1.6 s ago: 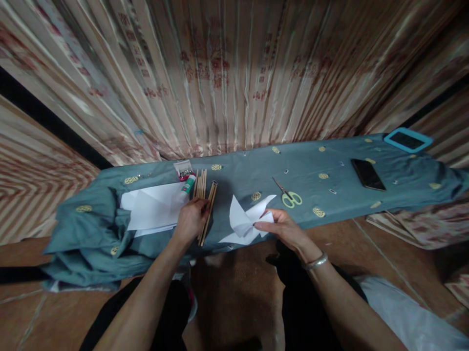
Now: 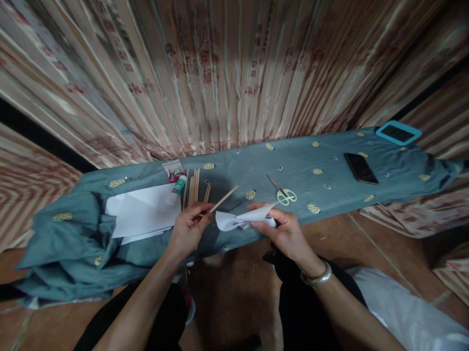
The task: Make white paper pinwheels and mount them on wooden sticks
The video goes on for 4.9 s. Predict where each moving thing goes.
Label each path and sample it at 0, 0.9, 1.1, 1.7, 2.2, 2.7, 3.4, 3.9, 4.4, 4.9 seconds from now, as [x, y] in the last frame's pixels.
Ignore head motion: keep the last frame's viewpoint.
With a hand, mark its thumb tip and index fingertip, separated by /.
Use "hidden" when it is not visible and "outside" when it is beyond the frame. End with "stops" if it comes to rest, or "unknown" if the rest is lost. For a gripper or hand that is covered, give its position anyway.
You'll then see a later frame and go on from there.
white paper pinwheel: [244, 218] [254, 226] [254, 226] [244, 226] [246, 229] [258, 237] stops
wooden stick: [210, 211] [216, 226] [217, 226] [207, 208] [224, 218] [234, 229] [230, 230] stops
left hand: [212, 214]/[217, 209] [219, 227]/[225, 223] [219, 227]/[225, 223] [211, 212]/[213, 205] [231, 221]/[230, 218] [238, 227]/[239, 228] [232, 231]/[237, 230] stops
right hand: [251, 223]/[247, 219] [263, 225]/[255, 221] [263, 225]/[255, 221] [255, 229]/[248, 226] [260, 233]/[252, 231] [273, 237]/[265, 227] [277, 236]/[267, 227] stops

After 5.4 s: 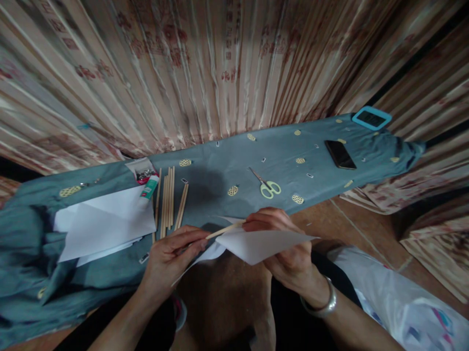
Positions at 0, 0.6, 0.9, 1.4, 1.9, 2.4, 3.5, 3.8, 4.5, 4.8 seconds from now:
left hand: [207, 240]/[212, 238] [204, 241]/[211, 238] [204, 242]/[211, 240] [207, 243]/[213, 241] [210, 246]/[214, 244] [207, 248]/[212, 239] [208, 246]/[198, 275] [208, 248]/[200, 275] [205, 251]/[212, 251] [204, 249]/[213, 251]
right hand: [258, 240]/[244, 233] [257, 238]/[245, 232] [258, 234]/[245, 231] [254, 241]/[244, 232] [255, 240]/[244, 231] [254, 238]/[241, 230] [250, 234]/[238, 228] [250, 234]/[240, 231] [251, 242]/[239, 232] [250, 245]/[240, 233]

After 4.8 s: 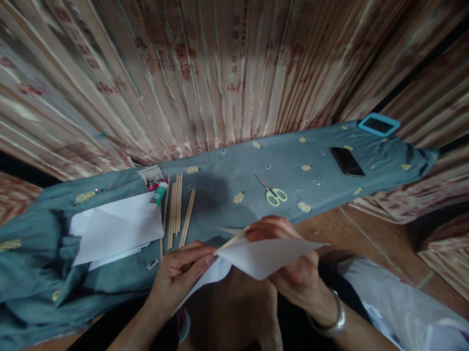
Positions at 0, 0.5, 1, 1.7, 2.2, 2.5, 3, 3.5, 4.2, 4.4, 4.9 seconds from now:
white paper pinwheel: [240, 256] [240, 240] [239, 222] [239, 217] [240, 215] [240, 217] [241, 219] [242, 217] [212, 242] [207, 239] [206, 236]
wooden stick: [214, 253] [210, 253] [213, 243] [212, 238] [211, 240] [209, 240] [209, 243] [216, 245] [206, 300] stops
left hand: [212, 256]/[220, 258] [209, 256]/[222, 254] [212, 247]/[220, 255] [215, 239]/[223, 244] [216, 240]/[223, 245] [214, 240]/[221, 245] [216, 242]/[224, 244] [220, 246]/[231, 243] [214, 285]/[218, 284] [212, 286]/[215, 282] [210, 285]/[211, 278]
right hand: [258, 253]/[248, 241] [251, 241]/[245, 237] [241, 223]/[243, 226] [240, 217]/[242, 215] [242, 218]/[244, 217] [241, 219]/[244, 217] [241, 221]/[245, 219] [245, 221]/[246, 217] [213, 249]/[217, 238] [208, 244]/[212, 235] [203, 241]/[209, 235]

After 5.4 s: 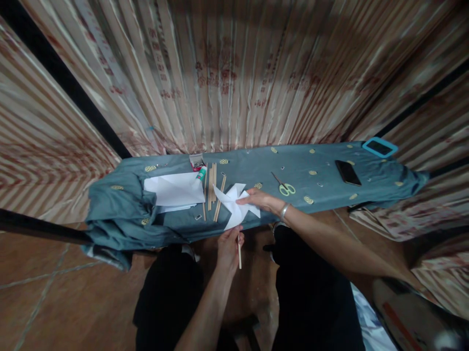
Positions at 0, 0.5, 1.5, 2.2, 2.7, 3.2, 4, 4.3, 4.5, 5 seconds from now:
wooden stick: [239, 237] [239, 234] [240, 234] [241, 232] [242, 231] [246, 230] [239, 232] stops
left hand: [243, 226]/[241, 226] [244, 225]/[240, 224] [244, 225]/[240, 225] [245, 225]/[247, 225] [245, 224]/[249, 226] [247, 222]/[252, 224] [242, 222]/[246, 228] stops

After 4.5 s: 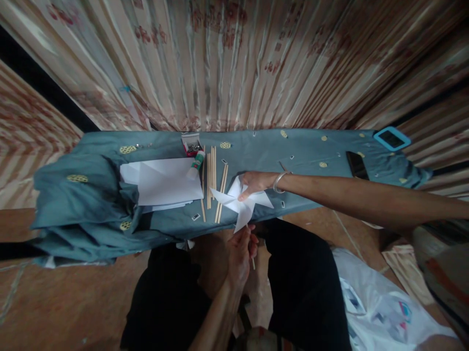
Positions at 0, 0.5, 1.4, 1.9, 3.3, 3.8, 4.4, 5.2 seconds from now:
white paper pinwheel: [240, 200] [239, 200] [247, 186] [248, 140] [255, 143] [252, 146] [259, 156] [258, 153]
wooden stick: [248, 238] [247, 239] [253, 230] [255, 187] [255, 179] [253, 183] [259, 192] [257, 188]
left hand: [252, 228]/[255, 228] [252, 231]/[253, 228] [260, 223]/[258, 218] [263, 175]/[260, 176] [260, 180]/[255, 179] [260, 185]/[251, 182] [266, 195]/[256, 191] [264, 191]/[253, 189]
right hand: [239, 202]/[244, 196] [238, 203]/[245, 197] [276, 172]/[268, 179] [278, 181]/[270, 183] [254, 200]/[253, 205] [263, 190]/[258, 197] [281, 170]/[279, 168] [279, 173]/[275, 179]

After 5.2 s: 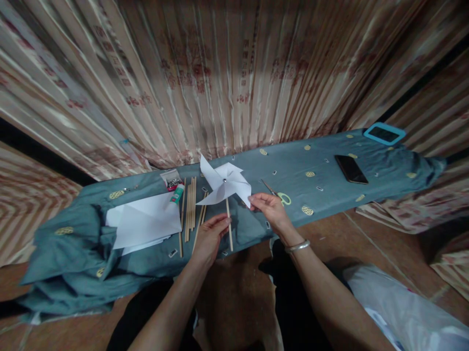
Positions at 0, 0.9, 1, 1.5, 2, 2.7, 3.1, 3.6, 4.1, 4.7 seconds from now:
white paper pinwheel: [225, 180] [226, 181] [226, 181] [227, 181] [220, 178] [220, 178] [237, 185] [237, 185] [234, 184] [231, 182]
wooden stick: [229, 215] [231, 216] [232, 216] [234, 219] [228, 216] [228, 216] [237, 227] [236, 225] [234, 221] [233, 218]
left hand: [233, 219]/[228, 216] [236, 218]/[230, 216] [236, 219]/[230, 215] [238, 221]/[232, 215] [233, 218]/[228, 213] [232, 219]/[228, 214] [241, 232]/[236, 226] [241, 231]/[236, 224] [239, 228]/[234, 223] [238, 226]/[233, 221]
right hand: [248, 197]/[249, 202] [239, 207]/[240, 213] [239, 207]/[240, 214] [235, 210]/[239, 217] [226, 232]/[234, 236] [234, 221]/[238, 230] [267, 183]/[264, 181] [260, 188]/[258, 189] [256, 192]/[256, 195] [249, 197]/[250, 201]

